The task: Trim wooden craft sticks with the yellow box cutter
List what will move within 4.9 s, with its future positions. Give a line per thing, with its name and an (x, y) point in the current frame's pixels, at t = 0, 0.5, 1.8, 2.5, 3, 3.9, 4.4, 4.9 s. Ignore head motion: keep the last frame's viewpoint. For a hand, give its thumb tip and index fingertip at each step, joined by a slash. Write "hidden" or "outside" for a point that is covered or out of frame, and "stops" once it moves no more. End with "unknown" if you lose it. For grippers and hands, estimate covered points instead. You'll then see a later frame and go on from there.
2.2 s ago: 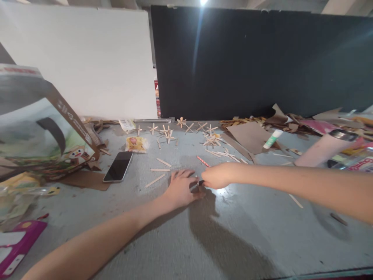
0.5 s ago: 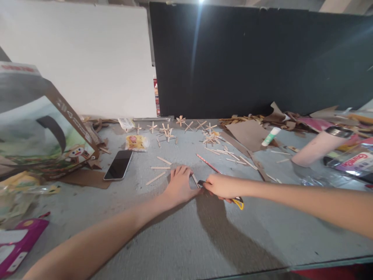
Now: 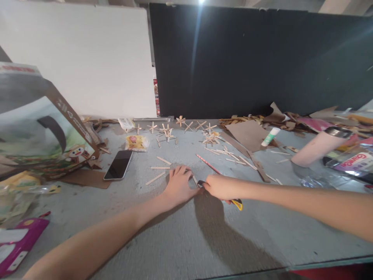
yellow box cutter: (223, 195) (220, 189) (220, 195) (205, 173) (202, 166) (205, 163) (205, 183) (204, 184)
wooden craft stick: (195, 180) (195, 182) (196, 181) (195, 181) (190, 174) (190, 163) (184, 158) (184, 159)
left hand: (203, 190)/(195, 183) (205, 190)/(198, 187) (202, 192)/(198, 186) (198, 193)/(189, 167) (193, 176)/(182, 160) (194, 166)/(190, 171) (187, 164)/(186, 167) (188, 166)/(186, 170)
right hand: (205, 189)/(212, 199) (205, 186)/(210, 192) (204, 187)/(207, 193) (193, 173)/(196, 172) (187, 167)/(194, 165) (194, 158)/(197, 157) (187, 168)/(192, 174) (187, 170)/(191, 175)

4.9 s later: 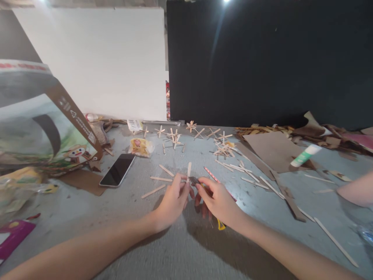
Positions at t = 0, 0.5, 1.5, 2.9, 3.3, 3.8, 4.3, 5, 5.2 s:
yellow box cutter: (211, 209) (210, 210) (209, 210) (210, 210) (211, 210) (211, 211) (210, 212) (210, 217) (212, 215)

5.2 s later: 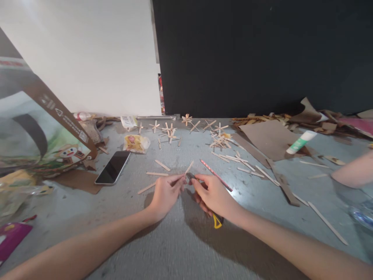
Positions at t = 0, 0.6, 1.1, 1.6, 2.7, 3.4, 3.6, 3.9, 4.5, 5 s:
yellow box cutter: (207, 206) (214, 201) (205, 203) (207, 204) (210, 208) (209, 212) (214, 211) (216, 211) (215, 209) (214, 205)
wooden craft stick: (188, 170) (189, 171) (187, 169) (186, 170) (186, 174) (189, 173) (192, 174) (193, 175) (188, 177) (187, 177)
left hand: (187, 177)/(189, 185) (188, 178)/(185, 195) (189, 177)/(190, 180) (188, 181)/(191, 181) (188, 186)/(188, 194) (189, 181)/(192, 174) (187, 183)/(194, 176) (187, 184)/(196, 181) (190, 185)/(193, 171) (190, 186)/(193, 169)
right hand: (189, 181)/(191, 189) (191, 182)/(192, 189) (187, 180)/(189, 189) (188, 183)/(191, 190) (190, 185)/(193, 194) (196, 186)/(194, 196) (200, 188)/(197, 197) (200, 189)/(194, 195) (202, 188)/(201, 198) (199, 188)/(202, 195)

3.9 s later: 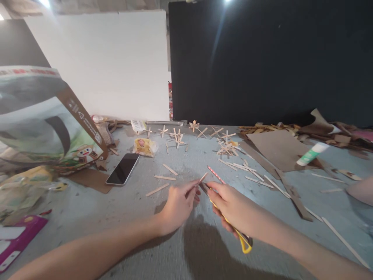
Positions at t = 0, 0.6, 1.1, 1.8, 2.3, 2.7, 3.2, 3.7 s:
yellow box cutter: (225, 218) (225, 216) (224, 212) (234, 208) (238, 187) (224, 188) (218, 187) (212, 186)
wooden craft stick: (201, 180) (197, 182) (195, 182) (191, 173) (196, 191) (201, 187) (200, 189) (199, 192)
left hand: (195, 188)/(204, 187) (198, 189)/(202, 176) (198, 191)/(201, 174) (196, 180)/(191, 168) (200, 191)/(201, 194) (201, 194)/(203, 190) (200, 200)/(203, 188) (203, 204)/(204, 186)
right hand: (209, 194)/(201, 200) (211, 193)/(210, 203) (207, 193)/(211, 200) (213, 188)/(214, 197) (221, 179)/(226, 186) (221, 190)/(226, 198) (214, 188)/(218, 195) (207, 189)/(217, 196)

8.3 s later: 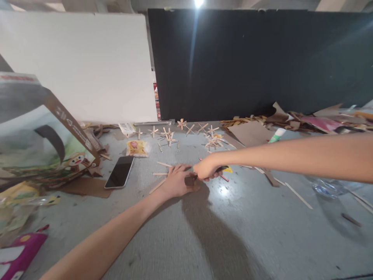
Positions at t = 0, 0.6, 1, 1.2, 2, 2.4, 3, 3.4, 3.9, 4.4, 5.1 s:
yellow box cutter: (216, 172) (217, 174) (216, 178) (217, 178) (216, 187) (209, 187) (215, 196) (219, 195) (218, 193) (212, 188) (213, 187)
wooden craft stick: (194, 180) (193, 181) (194, 181) (194, 181) (194, 175) (193, 173) (193, 173) (193, 173) (193, 171) (195, 172) (197, 167)
left hand: (198, 189)/(197, 178) (199, 189)/(197, 179) (199, 189)/(197, 179) (199, 189)/(197, 179) (198, 186)/(196, 167) (196, 182)/(195, 166) (195, 182)/(194, 165) (196, 181)/(195, 166) (200, 180)/(194, 163) (196, 180)/(198, 164) (194, 174)/(196, 178)
right hand: (201, 184)/(202, 180) (199, 183)/(206, 180) (198, 181)/(205, 181) (195, 181)/(206, 182) (203, 180)/(203, 185) (202, 182)/(202, 191) (199, 182)/(203, 191) (199, 181)/(201, 188) (200, 180)/(202, 187) (205, 181)/(197, 180) (203, 178)/(200, 187)

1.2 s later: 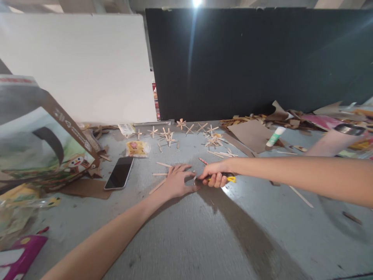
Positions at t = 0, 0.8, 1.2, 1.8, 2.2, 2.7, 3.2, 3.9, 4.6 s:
yellow box cutter: (217, 178) (216, 187) (209, 187) (215, 196) (219, 195) (218, 193) (213, 188) stops
wooden craft stick: (194, 181) (194, 175) (193, 173) (193, 173) (193, 173) (193, 171) (195, 172) (196, 167) (196, 166)
left hand: (199, 189)/(197, 179) (198, 187)/(196, 167) (196, 183)/(195, 166) (195, 182)/(194, 166) (197, 182)/(195, 166) (200, 180)/(194, 163) (196, 180)/(198, 164) (194, 174)/(196, 178) (196, 170)/(197, 174)
right hand: (195, 181)/(206, 182) (203, 180)/(203, 185) (202, 182)/(202, 191) (199, 182)/(203, 191) (199, 181)/(201, 188) (200, 181)/(202, 188) (205, 182)/(197, 180) (203, 179)/(200, 187) (203, 177)/(199, 184)

